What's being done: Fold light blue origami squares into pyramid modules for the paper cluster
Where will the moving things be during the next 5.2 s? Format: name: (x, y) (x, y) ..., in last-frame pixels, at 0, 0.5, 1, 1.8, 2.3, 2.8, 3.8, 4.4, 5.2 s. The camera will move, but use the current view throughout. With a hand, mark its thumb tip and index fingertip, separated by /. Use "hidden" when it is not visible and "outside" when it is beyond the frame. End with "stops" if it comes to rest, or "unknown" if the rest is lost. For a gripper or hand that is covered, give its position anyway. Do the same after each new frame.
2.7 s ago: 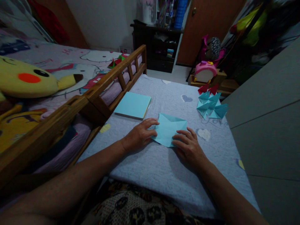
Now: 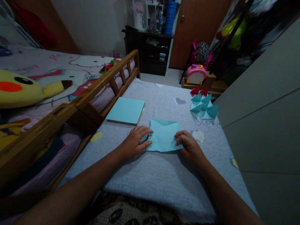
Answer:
light blue origami sheet: (165, 136) (165, 134) (167, 129) (175, 131) (167, 140) (165, 142) (167, 135) (165, 139) (169, 139)
left hand: (151, 142)/(154, 134) (152, 139)/(157, 132) (154, 134)/(155, 119) (153, 128)/(162, 125) (157, 143)/(163, 142) (155, 145)/(161, 145) (152, 135)/(154, 126) (152, 138)/(158, 138) (165, 153)/(168, 144)
right hand: (183, 149)/(178, 146) (184, 147)/(176, 145) (181, 135)/(189, 123) (194, 139)/(191, 136) (177, 150)/(172, 146) (174, 155)/(164, 142) (179, 141)/(179, 133) (179, 144)/(172, 140) (179, 144)/(172, 140)

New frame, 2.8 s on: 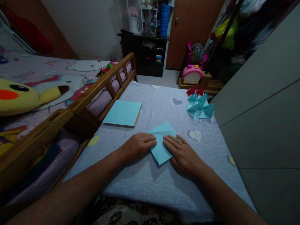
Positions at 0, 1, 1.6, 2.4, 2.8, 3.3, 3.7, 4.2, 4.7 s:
light blue origami sheet: (162, 142) (165, 135) (163, 140) (167, 140) (167, 140) (167, 140) (167, 139) (165, 135) (163, 137)
left hand: (153, 146)/(159, 146) (149, 136)/(152, 127) (149, 139)/(155, 139) (162, 154)/(165, 145) (163, 161)/(165, 142) (163, 160)/(166, 141) (163, 160)/(166, 142) (163, 159)/(166, 142) (156, 156)/(160, 143)
right hand: (172, 156)/(162, 142) (176, 141)/(176, 133) (177, 144)/(170, 140) (176, 144)/(170, 141) (176, 144)/(170, 140) (176, 144)/(171, 140) (175, 143)/(171, 140) (168, 147)/(164, 143) (165, 149)/(162, 143)

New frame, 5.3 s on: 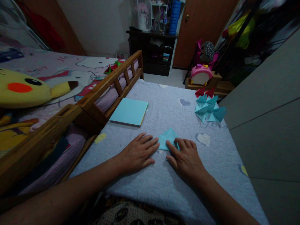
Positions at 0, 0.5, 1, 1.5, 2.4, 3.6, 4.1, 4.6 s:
light blue origami sheet: (166, 140) (165, 140) (166, 138) (166, 140) (168, 140) (171, 143) (170, 141) (176, 138)
left hand: (154, 161)/(159, 146) (152, 160)/(156, 144) (164, 176)/(167, 154) (150, 169)/(153, 150) (156, 164)/(159, 151) (146, 159)/(150, 151) (151, 148)/(153, 134) (158, 139)/(156, 141)
right hand: (168, 155)/(166, 143) (167, 156)/(166, 143) (167, 155)/(166, 142) (165, 160)/(164, 144) (165, 168)/(163, 149) (197, 171)/(194, 155) (192, 156)/(190, 142) (193, 146)/(192, 139)

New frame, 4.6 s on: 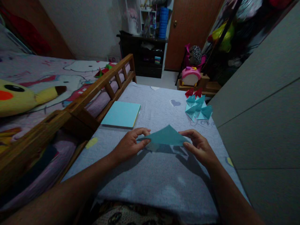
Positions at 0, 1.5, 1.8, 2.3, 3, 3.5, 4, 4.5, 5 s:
light blue origami sheet: (166, 137) (160, 140) (162, 139) (162, 139) (163, 140) (163, 142) (162, 145) (167, 148) (168, 150)
left hand: (149, 139)/(148, 142) (151, 140)/(152, 132) (151, 137)/(152, 130) (150, 135)/(151, 129) (151, 135)/(152, 134) (151, 135)/(152, 133) (153, 138)/(156, 139) (166, 146)/(168, 145) (168, 147)/(170, 148)
right hand: (183, 143)/(182, 137) (164, 149)/(162, 140) (172, 144)/(170, 133) (181, 145)/(178, 139) (179, 142)/(176, 142) (180, 145)/(179, 141) (178, 145)/(176, 144) (174, 148)/(174, 149) (173, 149)/(172, 149)

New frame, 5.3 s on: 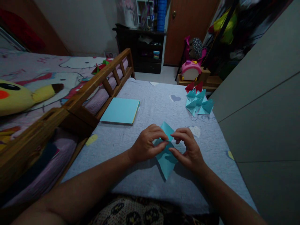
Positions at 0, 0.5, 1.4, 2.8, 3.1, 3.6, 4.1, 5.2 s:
light blue origami sheet: (167, 150) (164, 148) (165, 143) (163, 136) (163, 136) (163, 136) (164, 135) (163, 133)
left hand: (166, 142)/(168, 142) (165, 137)/(165, 138) (164, 136)/(167, 129) (162, 129)/(164, 125) (159, 120)/(160, 123) (160, 138)/(160, 132) (159, 139)/(162, 129) (162, 146)/(162, 146)
right hand: (170, 147)/(171, 136) (170, 141)/(171, 142) (171, 135)/(171, 136) (168, 138)/(169, 137) (169, 139)/(170, 137) (169, 139)/(169, 137) (169, 138)/(168, 129) (170, 136)/(170, 126)

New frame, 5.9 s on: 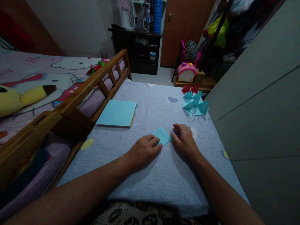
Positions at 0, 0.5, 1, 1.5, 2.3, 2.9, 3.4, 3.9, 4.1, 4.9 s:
light blue origami sheet: (162, 136) (161, 136) (162, 137) (160, 135) (159, 136) (158, 135) (156, 137) (162, 137) (161, 138) (156, 132)
left hand: (160, 149)/(160, 149) (159, 151)/(162, 149) (158, 153)/(160, 152) (156, 151)/(156, 152) (149, 141)/(154, 138) (157, 158)/(159, 152) (157, 157)/(160, 154) (161, 153)/(158, 148) (162, 153)/(157, 145) (152, 134)/(151, 130)
right hand: (172, 134)/(172, 127) (163, 142)/(167, 127) (174, 135)/(175, 121) (168, 150)/(159, 151) (168, 154)/(159, 154) (163, 149)/(160, 147) (162, 144)/(157, 136) (169, 140)/(168, 133) (167, 140)/(169, 139) (171, 145)/(166, 130)

